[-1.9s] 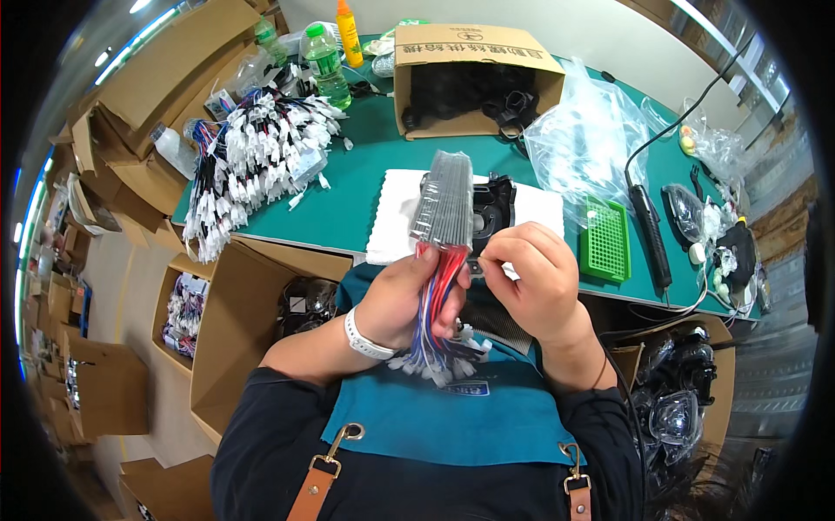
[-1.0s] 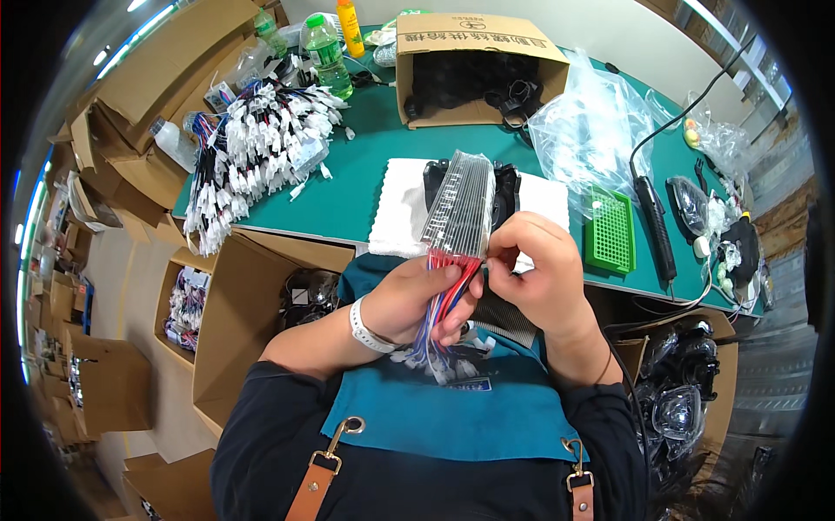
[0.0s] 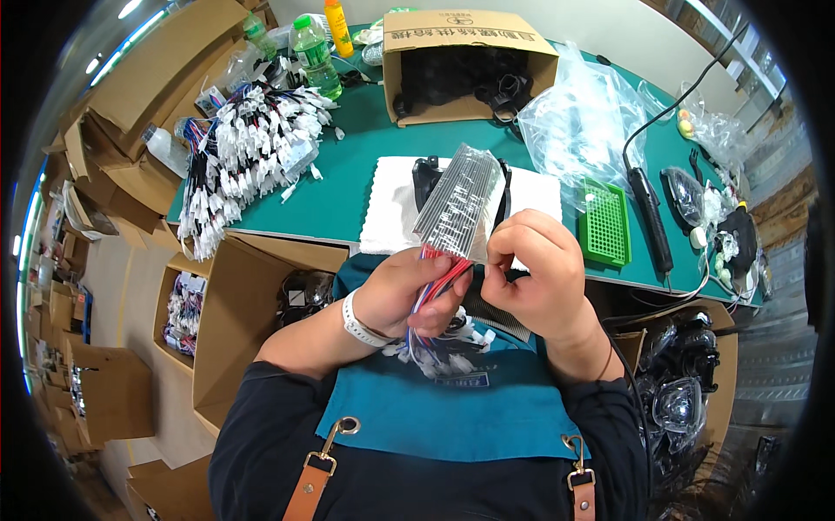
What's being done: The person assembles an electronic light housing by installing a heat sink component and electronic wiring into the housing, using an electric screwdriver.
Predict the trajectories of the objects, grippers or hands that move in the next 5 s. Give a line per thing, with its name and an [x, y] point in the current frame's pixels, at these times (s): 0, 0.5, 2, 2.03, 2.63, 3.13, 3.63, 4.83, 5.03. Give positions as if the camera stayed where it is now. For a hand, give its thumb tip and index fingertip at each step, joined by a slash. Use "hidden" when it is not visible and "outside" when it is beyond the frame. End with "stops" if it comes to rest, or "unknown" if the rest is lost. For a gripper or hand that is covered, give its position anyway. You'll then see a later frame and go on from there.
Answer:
stack of metal LED boards with wires: [457, 221] [423, 224] [464, 274] [466, 274] [468, 280] [445, 343] [462, 365] [370, 309] [365, 244]
clear plastic wrapping film: [462, 202] [425, 213] [482, 268] [482, 268] [485, 277] [461, 347] [474, 354] [442, 307] [445, 314]
left hand: [441, 247]/[459, 289] [403, 267]/[420, 260] [454, 321]/[452, 244] [453, 319]/[451, 241] [437, 318]/[448, 256] [436, 368]/[436, 332] [429, 380]/[446, 337] [366, 335]/[351, 256] [358, 287]/[345, 217]
right hand: [496, 264]/[497, 256] [524, 283]/[521, 170] [518, 279]/[523, 256] [521, 280]/[525, 257] [529, 285]/[529, 267] [496, 352]/[485, 337] [490, 319]/[489, 308] [536, 281]/[538, 273] [591, 387]/[568, 378]

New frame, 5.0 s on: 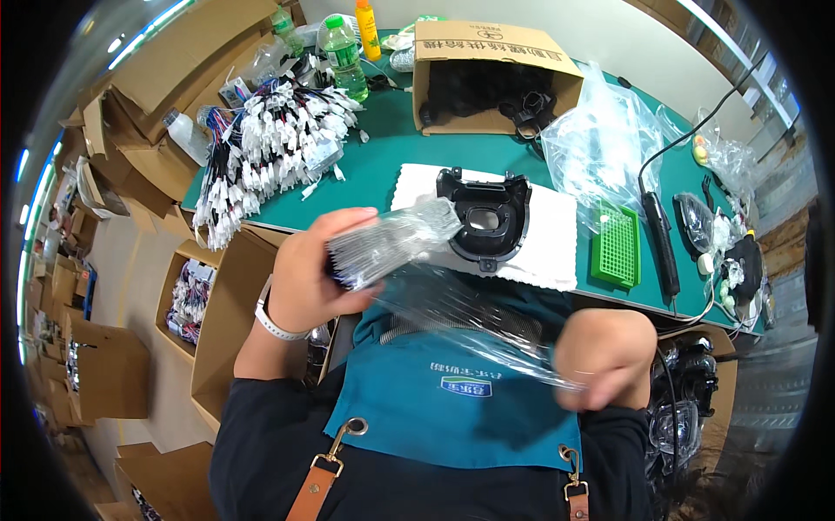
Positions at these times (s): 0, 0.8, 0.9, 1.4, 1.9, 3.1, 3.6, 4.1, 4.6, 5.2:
stack of metal LED boards with wires: [389, 245] [400, 308] [355, 262] [383, 238] [383, 138] stops
clear plastic wrapping film: [463, 319] [586, 251] [505, 296] [701, 256] [686, 276] [525, 250] [707, 149] [671, 178] stops
black light housing: [484, 218] [484, 218] [484, 218] [484, 218] [484, 218] [484, 218] [490, 216] [478, 222] [507, 234] [512, 232]
glossy black plastic part: hidden hidden hidden hidden hidden hidden hidden hidden [665, 362] [703, 362]
left hand: [376, 287]/[371, 217] [364, 329]/[392, 271] [338, 303]/[343, 235] [360, 265]/[366, 206] [385, 160]/[372, 131] [531, 289]/[525, 270] [497, 253]/[511, 209] [469, 299]/[502, 245] [510, 323]/[515, 269] [488, 276]/[508, 224]
right hand: [597, 399]/[576, 389] [693, 231]/[686, 194] [618, 274]/[604, 239] [736, 299]/[741, 249] [705, 314]/[703, 271] [528, 338]/[566, 223] [684, 147]/[707, 137] [602, 411]/[585, 369] [653, 366]/[666, 367] [701, 385]/[714, 371]

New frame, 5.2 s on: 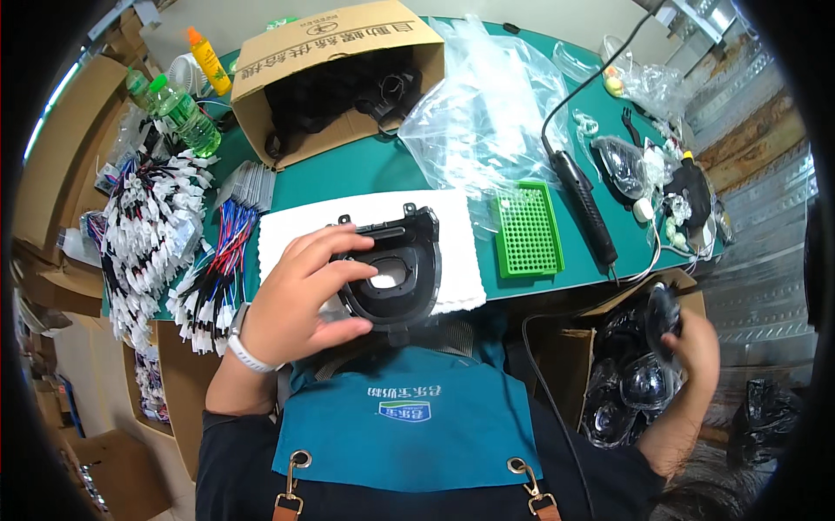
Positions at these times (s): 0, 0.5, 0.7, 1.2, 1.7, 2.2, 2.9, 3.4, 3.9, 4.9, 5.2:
large clear plastic bag: [483, 111] [483, 111] [485, 109] [487, 100] [488, 100] [495, 93] [492, 99] stops
left hand: [368, 341]/[372, 277] outside [399, 403]/[487, 389] [459, 217]/[445, 207] [387, 140]/[392, 128] [409, 145]/[413, 127] [341, 143]/[331, 124] [351, 129]/[353, 122] [352, 132]/[349, 130] [259, 125]/[252, 116] [261, 147]/[250, 131]
right hand: [666, 343]/[678, 326] [571, 288]/[565, 281] [496, 209]/[483, 195] [478, 168]/[485, 161] [469, 168]/[468, 166] [479, 168]/[484, 167] [486, 179]/[491, 176] [492, 181]/[496, 175] [486, 183]/[496, 178] stops

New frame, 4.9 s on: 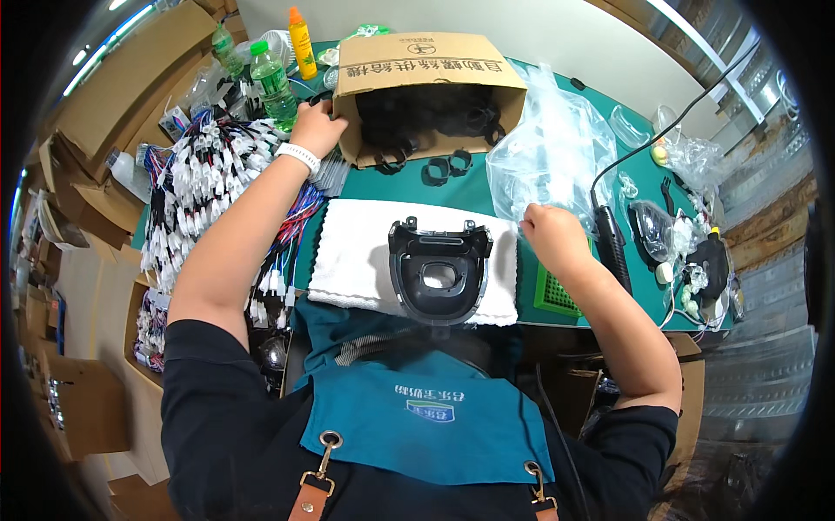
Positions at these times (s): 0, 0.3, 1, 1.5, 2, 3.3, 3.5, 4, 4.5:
large clear plastic bag: [552, 154] [550, 152] [540, 171] stops
printed cardboard box of rubber rings: [427, 99] [425, 110] [427, 120] stops
black rubber ring: hidden hidden [383, 246] [427, 303] [443, 306] [518, 238] [492, 244] [455, 260] [440, 273]
left hand: [342, 118]/[336, 108] [341, 138]/[332, 121] [388, 277]/[371, 264] [412, 328]/[407, 305] [428, 338]/[419, 311] [429, 344]/[431, 300] [427, 345]/[434, 301] [302, 209]/[310, 162] [288, 159]/[308, 121]
right hand: [529, 220]/[537, 222] [534, 219]/[542, 220] [442, 285]/[433, 247] [474, 301]/[463, 270] [476, 314]/[459, 285] [530, 268]/[537, 259] [511, 279]/[500, 237] [468, 293]/[463, 253] [464, 299]/[456, 282]

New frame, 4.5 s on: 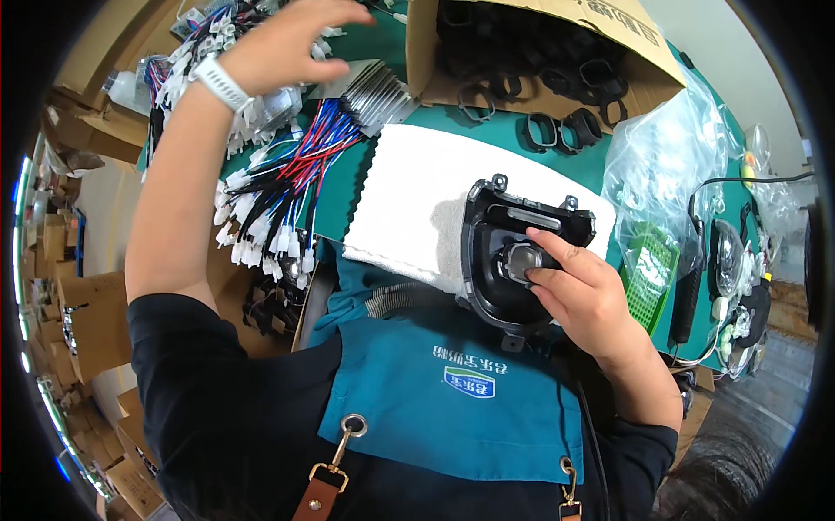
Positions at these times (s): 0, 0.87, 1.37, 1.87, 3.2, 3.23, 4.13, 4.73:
metal LED board with wires: hidden [332, 34] outside hidden [638, 265] [643, 260] [598, 316] [520, 263]
metal LED board with wires: hidden hidden [356, 74] [401, 132] stops
black electric screwdriver: [688, 287] [688, 287] [696, 273] [731, 308] [737, 370] [726, 367] [730, 300] [717, 273]
green perforated screw tray: [648, 276] [648, 276] [648, 276] [648, 276] [648, 276] [648, 276] [648, 276] [638, 292]
left hand: [330, 63]/[363, 16] [328, 72]/outside unknown
right hand: [539, 292]/[537, 274] [723, 304]/[740, 289] [685, 286]/[711, 262] [724, 307]/[731, 289] [697, 360]/[694, 317] [680, 361]/[679, 321] [706, 287]/[728, 275] [670, 276]/[675, 267]

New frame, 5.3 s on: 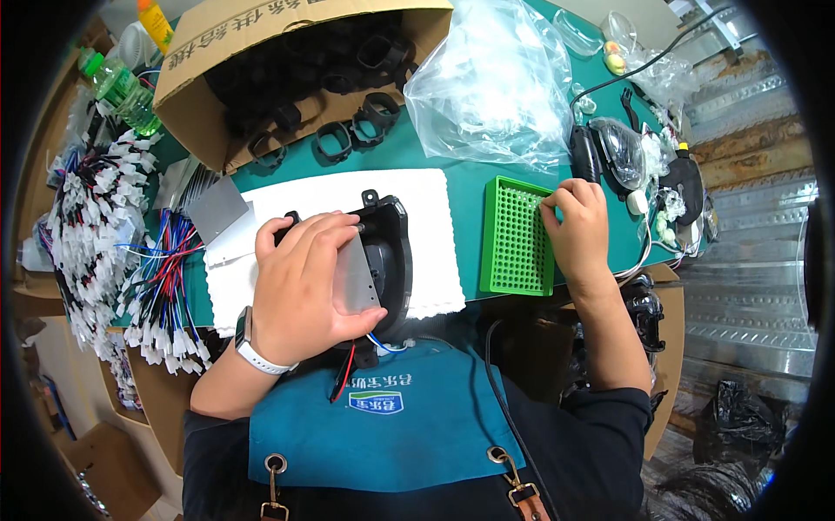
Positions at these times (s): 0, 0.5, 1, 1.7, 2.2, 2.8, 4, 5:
black light housing: [370, 263] [372, 264] [368, 265] [345, 275] [295, 274] [312, 257] [328, 251] [323, 254]
black rubber ring: hidden hidden hidden [344, 279] [291, 278] hidden hidden hidden
small clear lens: hidden hidden hidden [344, 279] [291, 278] hidden hidden hidden
metal LED board with wires: [354, 276] [354, 277] [352, 279] [295, 284] [255, 286] [302, 275] [314, 273] [307, 280]
black electric screwdriver: [584, 159] [584, 159] [584, 159] [584, 159] [584, 159] [588, 182] [434, 169] [433, 144]
green perforated screw tray: [519, 237] [516, 237] [516, 237] [481, 255] [423, 252] [402, 253] stops
left hand: [370, 308]/[352, 236] [372, 308]/[350, 236] [369, 311]/[349, 240] [319, 315]/[303, 255] [281, 308]/[243, 256] [325, 299]/[295, 228] [334, 307]/[306, 229] [325, 315]/[295, 231]
right hand: [551, 205]/[554, 203] [553, 230]/[551, 208] [558, 219]/[565, 194] [525, 231]/[520, 175] [466, 222]/[460, 174] [589, 205]/[611, 171] [503, 204]/[498, 96] [459, 151]/[499, 82]

